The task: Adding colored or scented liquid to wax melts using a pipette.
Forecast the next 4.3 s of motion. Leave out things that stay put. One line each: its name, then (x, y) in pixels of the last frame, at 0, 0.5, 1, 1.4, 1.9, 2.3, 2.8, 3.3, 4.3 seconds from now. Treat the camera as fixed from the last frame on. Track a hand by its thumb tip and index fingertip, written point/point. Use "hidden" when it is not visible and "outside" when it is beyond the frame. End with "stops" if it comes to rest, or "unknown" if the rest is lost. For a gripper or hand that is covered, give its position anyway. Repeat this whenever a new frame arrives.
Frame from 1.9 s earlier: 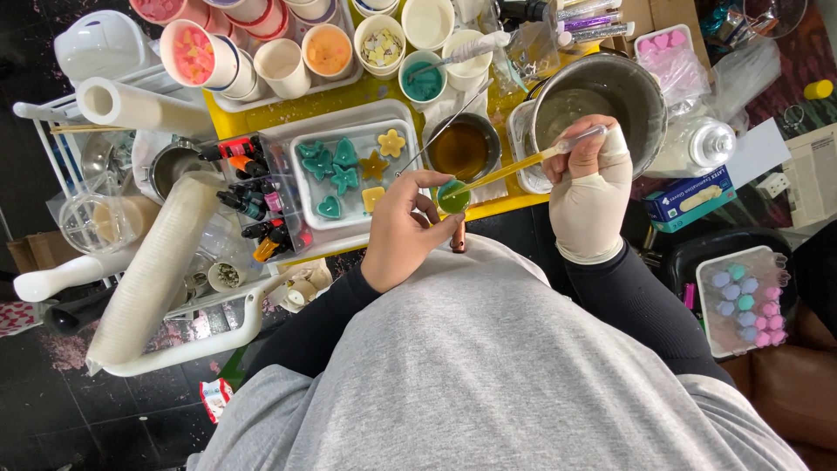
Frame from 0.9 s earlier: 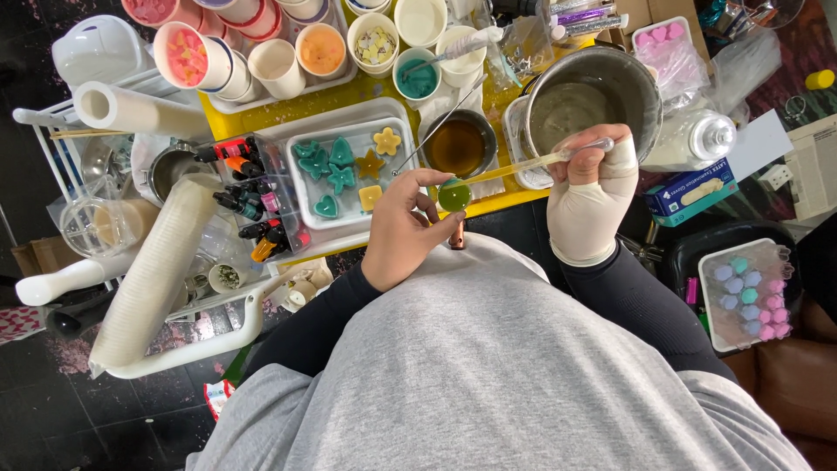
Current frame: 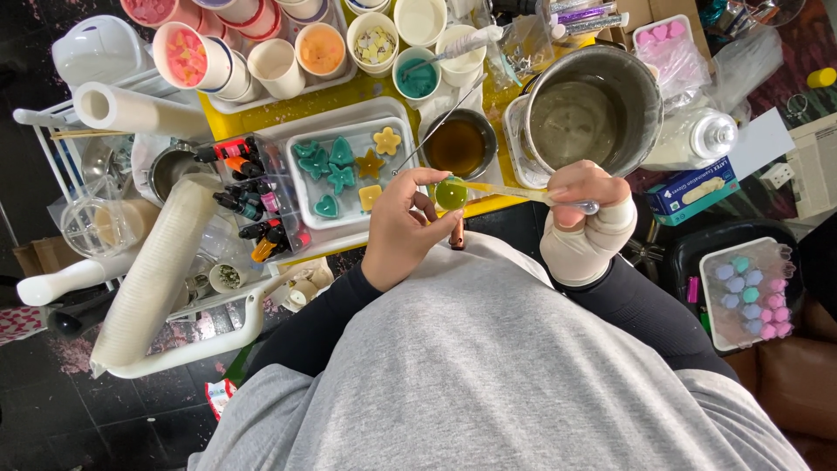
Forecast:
clear plastic pipette: (530, 195) (528, 204) (529, 215) (539, 213) (469, 187) (464, 182) (465, 173) (487, 173) (535, 163)
small round green mold: (451, 194) (449, 191) (450, 191) (448, 189) (425, 186) (422, 188) (420, 185) (425, 182) (450, 189)
left hand: (456, 213)/(443, 175) (454, 211)/(441, 174) (453, 209)/(440, 174) (454, 209)/(439, 174) (437, 207)/(417, 174) (435, 207)/(414, 173) (432, 205)/(411, 171) (436, 202)/(416, 169) (459, 209)/(444, 170)
right hand: (557, 223)/(567, 198) (549, 240)/(568, 212) (548, 249)/(568, 221) (566, 259)/(585, 225) (465, 210)/(470, 203) (465, 208)/(459, 202) (471, 201)/(461, 190) (483, 200)/(491, 188) (604, 150)/(584, 152)

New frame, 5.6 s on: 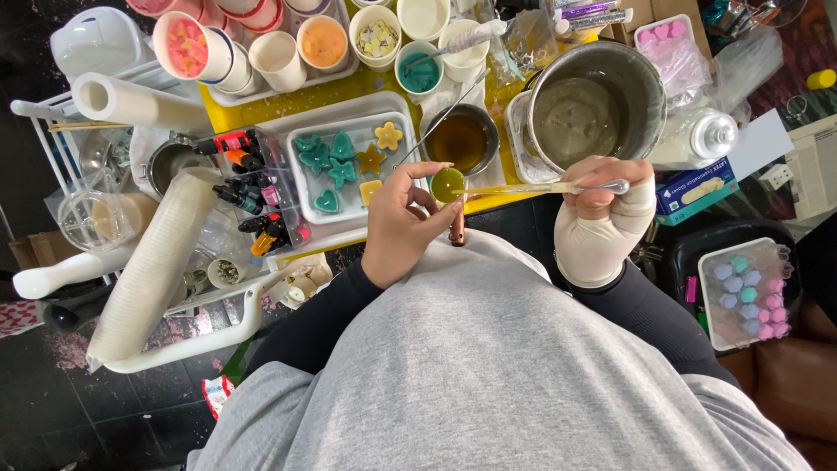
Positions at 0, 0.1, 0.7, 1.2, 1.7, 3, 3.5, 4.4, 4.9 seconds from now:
clear plastic pipette: (540, 188) (538, 189) (538, 192) (545, 185) (558, 188) (476, 166) (477, 166) (541, 155) (527, 156)
small round green mold: (447, 184) (447, 184) (447, 185) (447, 187) (443, 187) (424, 179) (427, 177) (441, 175) (441, 177)
left hand: (458, 205)/(441, 168) (457, 204)/(441, 167) (457, 206)/(439, 169) (456, 207)/(439, 170) (454, 208)/(436, 171) (437, 198)/(416, 165) (439, 197)/(418, 164) (456, 193)/(435, 160) (456, 196)/(435, 161)
right hand: (594, 201)/(593, 182) (590, 202)/(590, 181) (590, 204)/(589, 185) (594, 203)/(596, 181) (610, 211)/(636, 179) (484, 193)/(476, 185) (486, 193)/(474, 178) (617, 154)/(597, 149) (595, 151)/(581, 144)

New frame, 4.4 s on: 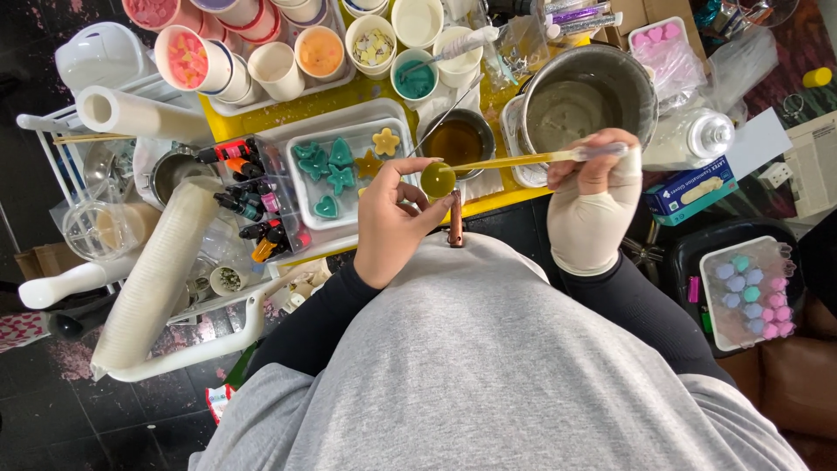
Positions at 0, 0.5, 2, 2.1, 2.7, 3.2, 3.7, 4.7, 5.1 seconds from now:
clear plastic pipette: (536, 158) (517, 158) (522, 163) (523, 162) (521, 179) (498, 178) (514, 177) (515, 160) (518, 170)
right hand: (611, 156)/(592, 152) (589, 154)/(576, 147) (601, 163)/(589, 158) (605, 164)/(592, 158) (600, 184)/(592, 175) (580, 182)/(575, 170) (597, 184)/(589, 177) (601, 163)/(595, 157) (607, 175)/(599, 169)

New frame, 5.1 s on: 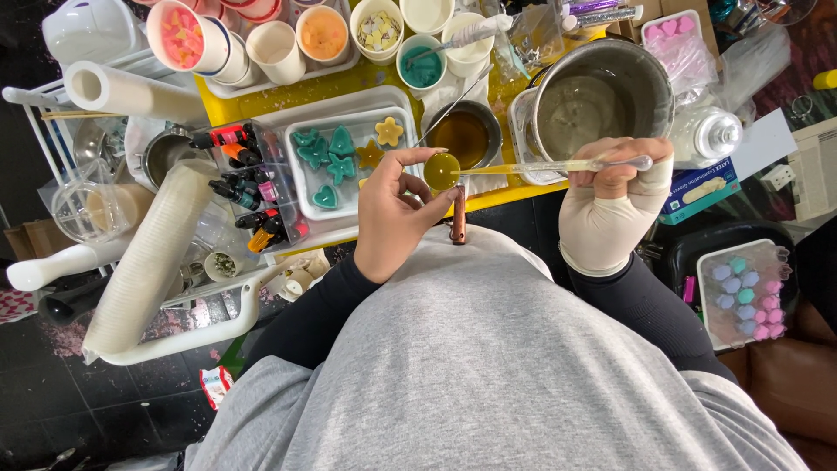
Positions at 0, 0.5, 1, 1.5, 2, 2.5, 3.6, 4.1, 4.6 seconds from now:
clear plastic pipette: (551, 166) (582, 172) (465, 163) (444, 152) (413, 171) (413, 171) hidden hidden hidden
small round green mold: (442, 171) (435, 169) (422, 174) (410, 178) (411, 178) (399, 182) (390, 177) (408, 173) (421, 167)
left hand: (457, 192)/(435, 154) (447, 191)/(427, 154) (436, 193)/(412, 158) (424, 196)/(399, 164) (424, 197)/(397, 162) (414, 202)/(367, 146) (401, 196)/(363, 146) (353, 152)/(329, 120) (359, 194)/(349, 184)
right hand: (621, 173)/(612, 165) (649, 200)/(653, 178) (482, 196)/(462, 176) (474, 185)/(456, 168) (496, 171)/(478, 149) (412, 210)/(421, 160) (389, 196)/(384, 141) (400, 187)/(409, 146) (412, 181)/(427, 146)

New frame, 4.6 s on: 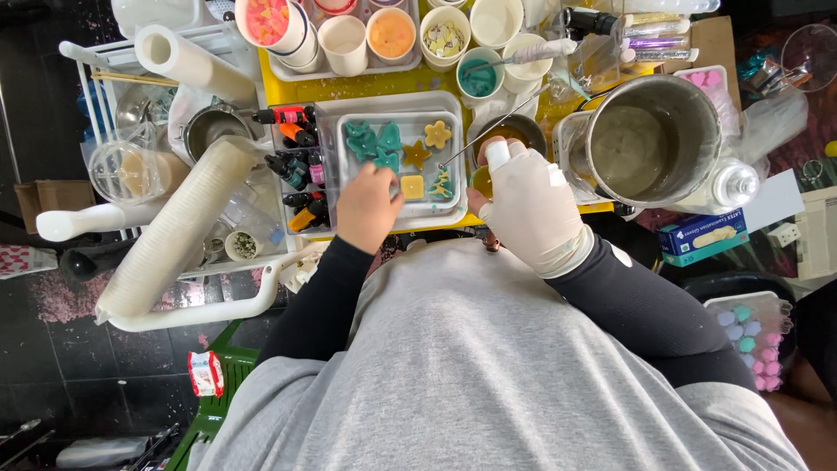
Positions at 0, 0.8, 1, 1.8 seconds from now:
left hand: (400, 197)/(392, 186) (400, 195)/(403, 180) (396, 194)/(396, 176) (383, 168)/(371, 137)

